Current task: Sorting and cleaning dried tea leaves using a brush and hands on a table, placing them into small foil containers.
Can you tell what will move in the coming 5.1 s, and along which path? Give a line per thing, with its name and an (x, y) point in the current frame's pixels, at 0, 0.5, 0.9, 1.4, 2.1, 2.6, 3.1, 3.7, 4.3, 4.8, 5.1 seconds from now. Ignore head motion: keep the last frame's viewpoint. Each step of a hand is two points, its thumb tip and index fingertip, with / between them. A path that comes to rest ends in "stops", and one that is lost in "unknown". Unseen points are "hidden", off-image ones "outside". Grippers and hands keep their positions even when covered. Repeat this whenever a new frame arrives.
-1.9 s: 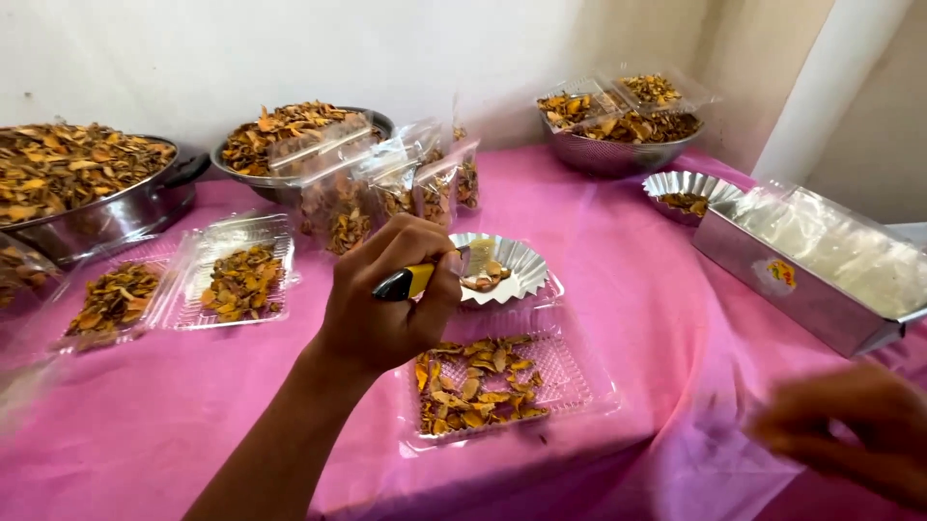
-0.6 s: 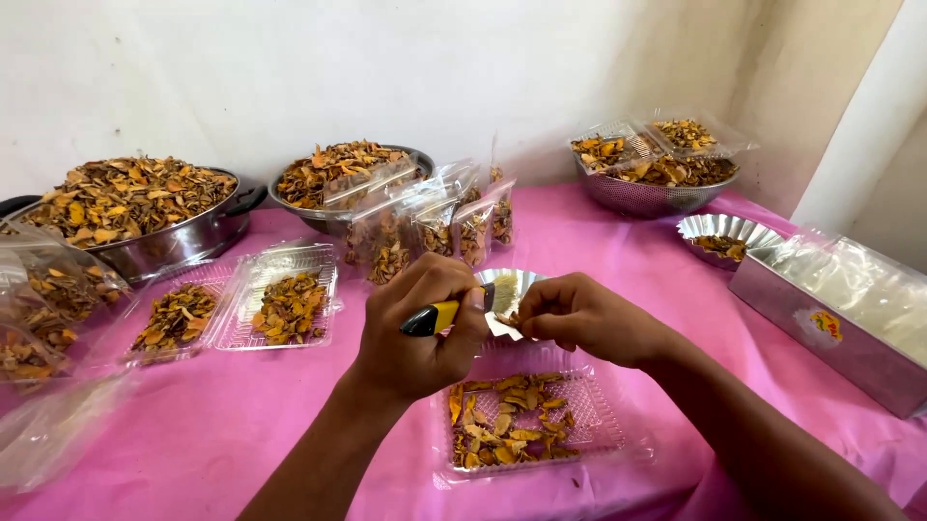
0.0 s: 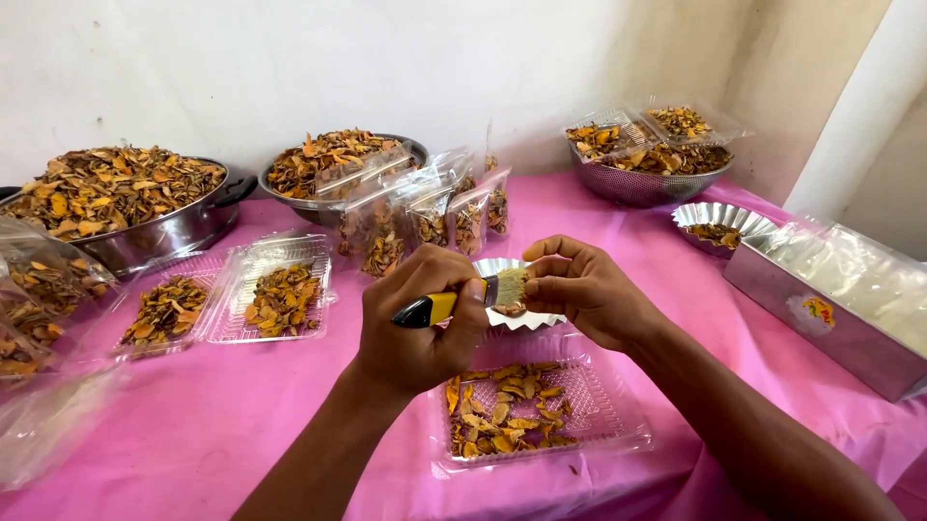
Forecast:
yellow and black paintbrush: (455, 301) (454, 288) (462, 291) (453, 290) (463, 297) (480, 307) (463, 299) (471, 303) (458, 300) (515, 325) (451, 277)
dried orange-brown leaf piece: (524, 287) (537, 278) (531, 268) hidden hidden hidden hidden hidden hidden hidden hidden
dried orange-brown leaf piece: hidden hidden hidden hidden (533, 359) (534, 270) (544, 281) (541, 276) (532, 280) (530, 264) (545, 283)
left hand: (473, 280)/(478, 296) (469, 270)/(469, 279) (477, 269)/(477, 286) (471, 269)/(470, 287) (480, 277)/(475, 294) (491, 285)/(485, 307) (477, 273)/(476, 298) (486, 281)/(486, 298) (478, 276)/(478, 294) (522, 316)/(516, 324) (458, 260)/(464, 282)
right hand: (530, 286)/(529, 264) (538, 280)/(534, 268) (535, 271)/(531, 266) (536, 368)/(516, 366) (537, 356)/(535, 356) (546, 284)/(535, 274) (556, 290)/(541, 272) (560, 272)/(558, 267) (546, 272)/(546, 273) (551, 262)/(542, 270) (544, 300)/(543, 291)

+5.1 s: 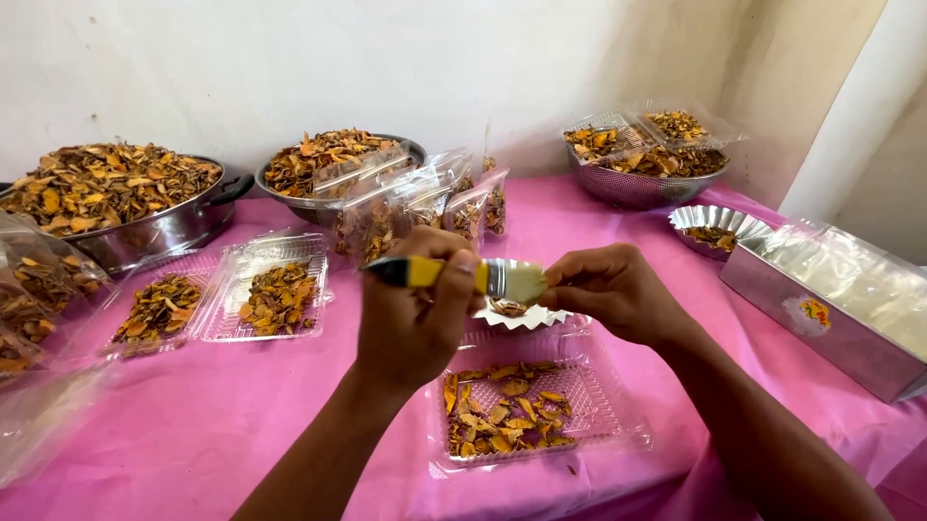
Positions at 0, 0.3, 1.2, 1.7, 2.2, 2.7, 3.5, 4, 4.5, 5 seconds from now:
yellow and black paintbrush: (452, 275) (447, 280) (454, 291) (475, 299) (457, 287) (485, 304) (452, 282) (449, 295) (468, 309) (439, 288)
dried orange-brown leaf piece: hidden hidden hidden hidden hidden hidden hidden (519, 333) (536, 271) (537, 276)
left hand: (460, 258)/(464, 280) (459, 257)/(456, 278) (465, 268)/(464, 288) (487, 277)/(485, 299) (477, 264)/(475, 289) (500, 287)/(496, 300) (467, 256)/(464, 278) (462, 268)/(463, 290) (490, 292)/(491, 307) (457, 269)/(461, 287)
right hand: (543, 300)/(542, 291) (548, 276)/(538, 262) (515, 389)/(514, 393) (555, 279)/(540, 278) (552, 278)/(538, 278) (546, 264)/(547, 269) (510, 399)/(486, 392) (527, 337)/(519, 333) (544, 276)/(540, 282) (547, 278)/(540, 282)

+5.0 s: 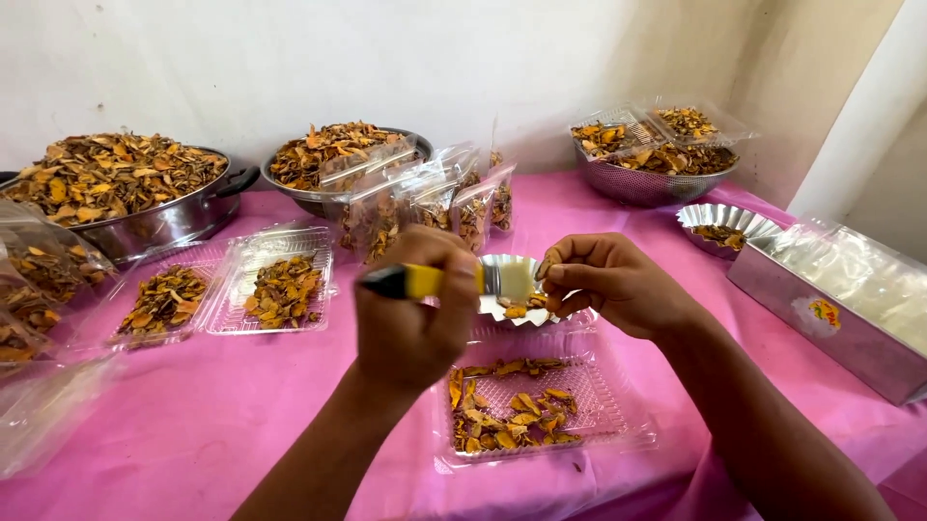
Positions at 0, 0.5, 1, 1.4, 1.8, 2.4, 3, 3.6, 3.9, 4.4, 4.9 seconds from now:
yellow and black paintbrush: (443, 281) (443, 266) (461, 278) (461, 283) (460, 314) (498, 334) (464, 297) (428, 265) (440, 262) (440, 267) (449, 275)
dried orange-brown leaf piece: hidden hidden hidden (483, 391) (527, 288) (527, 265) (533, 269) (546, 262) (545, 267) hidden hidden
left hand: (463, 262)/(465, 280) (457, 238)/(455, 260) (479, 257)/(472, 279) (477, 259)/(472, 282) (478, 289)/(478, 308) (525, 321)/(515, 327) (484, 276)/(484, 286) (443, 248)/(453, 273) (447, 235)/(465, 256) (455, 240)/(451, 263) (463, 249)/(459, 273)
right hand: (551, 272)/(543, 277) (534, 277)/(534, 263) (474, 394)/(453, 381) (487, 380)/(486, 385) (527, 298)/(525, 306) (543, 277)/(546, 281) (542, 269)/(538, 276) (557, 274)/(544, 273) (559, 272)/(549, 272) (508, 324)/(497, 317) (452, 387)/(474, 394)

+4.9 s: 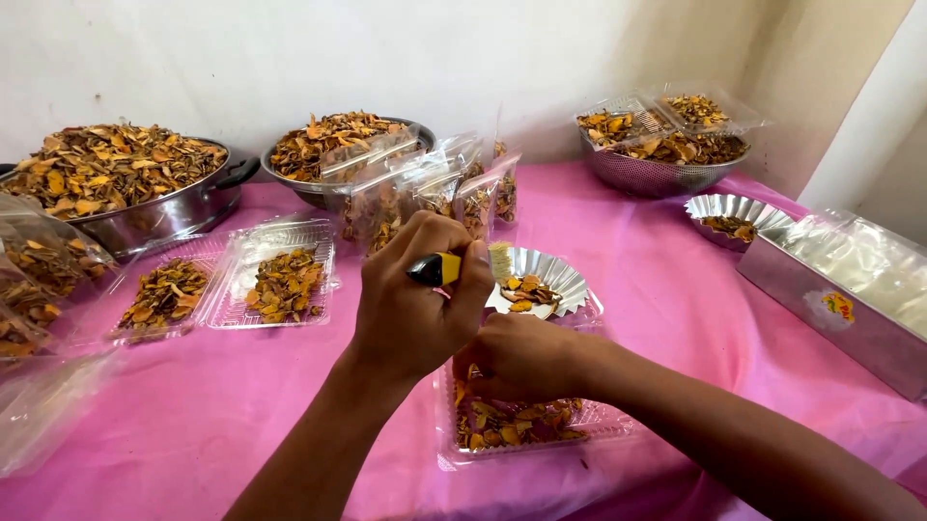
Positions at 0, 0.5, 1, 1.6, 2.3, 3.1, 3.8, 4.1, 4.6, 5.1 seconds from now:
yellow and black paintbrush: (456, 268) (458, 269) (458, 270) (465, 278) (475, 295) (448, 266) (450, 262) (457, 266) (454, 286) (472, 286)
dried orange-brown leaf piece: hidden hidden hidden hidden hidden hidden hidden hidden (502, 305) (536, 247)
left hand: (471, 241)/(467, 266) (473, 243)/(470, 266) (476, 246)/(472, 268) (480, 255)/(476, 277) (497, 277)/(495, 294) (458, 239)/(469, 263) (469, 238)/(469, 256) (469, 238)/(466, 262) (469, 255)/(468, 280) (490, 264)/(487, 287)
right hand: (458, 382)/(480, 388) (493, 389)/(488, 389) (499, 389)/(494, 393) (487, 402)/(494, 405) (551, 271)/(547, 274) (566, 260)/(555, 262) (548, 263)/(548, 243) (477, 364)/(468, 364) (510, 311)/(509, 315) (542, 251)/(539, 256)

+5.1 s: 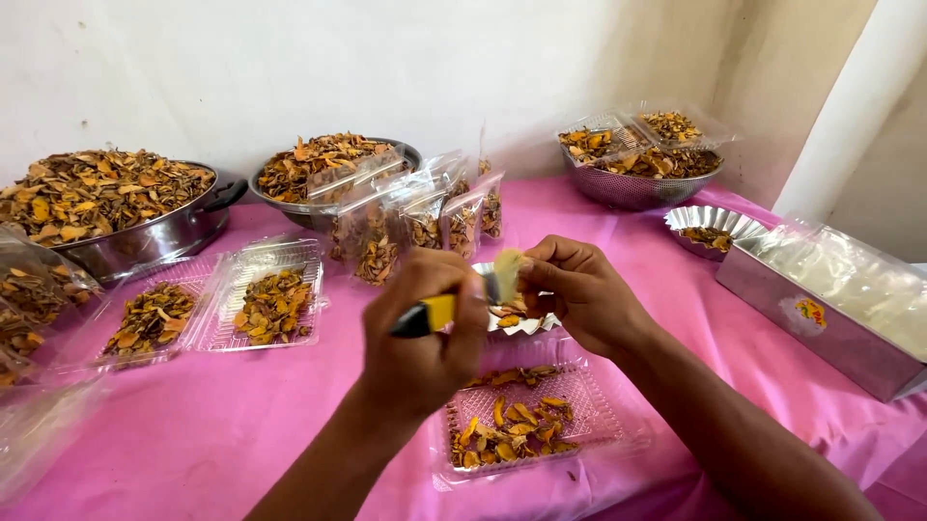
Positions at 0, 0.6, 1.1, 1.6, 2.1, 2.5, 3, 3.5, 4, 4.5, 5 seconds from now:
yellow and black paintbrush: (455, 302) (445, 284) (441, 288) (440, 291) (481, 312) (438, 294) (449, 280) (441, 284) (452, 291) (442, 292) (422, 297)
dried orange-brown leaf piece: hidden hidden hidden (501, 360) (516, 274) (516, 265) (520, 248) hidden hidden hidden hidden
dried orange-brown leaf piece: hidden hidden hidden hidden hidden hidden hidden hidden hidden (499, 339) (517, 301)
left hand: (471, 282)/(470, 304) (449, 256)/(452, 283) (457, 260)/(454, 283) (453, 260)/(451, 285) (489, 292)/(483, 308) (454, 265)/(449, 289) (464, 257)/(463, 275) (456, 254)/(450, 283) (466, 266)/(457, 290) (455, 264)/(449, 293) (433, 261)/(430, 296)
right hand: (527, 265)/(524, 271) (530, 260)/(520, 267) (506, 355)/(497, 354) (509, 356)/(500, 358) (517, 277)/(518, 285) (521, 269)/(520, 275) (527, 262)/(528, 261) (509, 375)/(492, 375) (514, 375)/(513, 387) (519, 342)/(509, 345) (524, 307)/(520, 301)

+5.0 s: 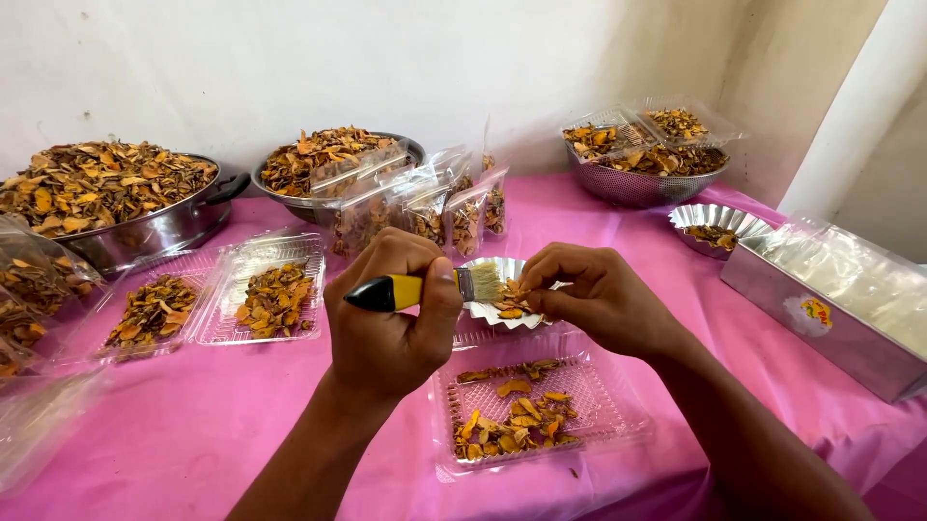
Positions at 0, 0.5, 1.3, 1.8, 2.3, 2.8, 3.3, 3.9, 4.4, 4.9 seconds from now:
yellow and black paintbrush: (427, 289) (430, 285) (454, 304) (418, 262) (443, 271) (454, 280) (441, 302) (472, 308) (451, 277) (447, 278)
dried orange-brown leaf piece: (521, 295) (520, 277) (531, 265) (540, 272) hidden hidden hidden hidden hidden hidden
dried orange-brown leaf piece: hidden hidden hidden hidden hidden (508, 391) (516, 303) (527, 273) (538, 275) (537, 272)
left hand: (439, 253)/(436, 288) (451, 253)/(443, 287) (476, 277)/(470, 298) (419, 234)/(437, 257) (455, 245)/(448, 266) (470, 255)/(461, 277) (461, 269)/(454, 297) (487, 285)/(481, 303) (444, 244)/(457, 273) (449, 248)/(464, 277)
right hand: (529, 301)/(525, 295) (531, 288)/(530, 279) (540, 263)/(549, 252) (551, 272)/(558, 256) (537, 277)/(526, 248) (511, 383)/(516, 387) (526, 312)/(522, 307) (538, 276)/(536, 276) (541, 291)/(535, 288) (541, 282)/(535, 281)

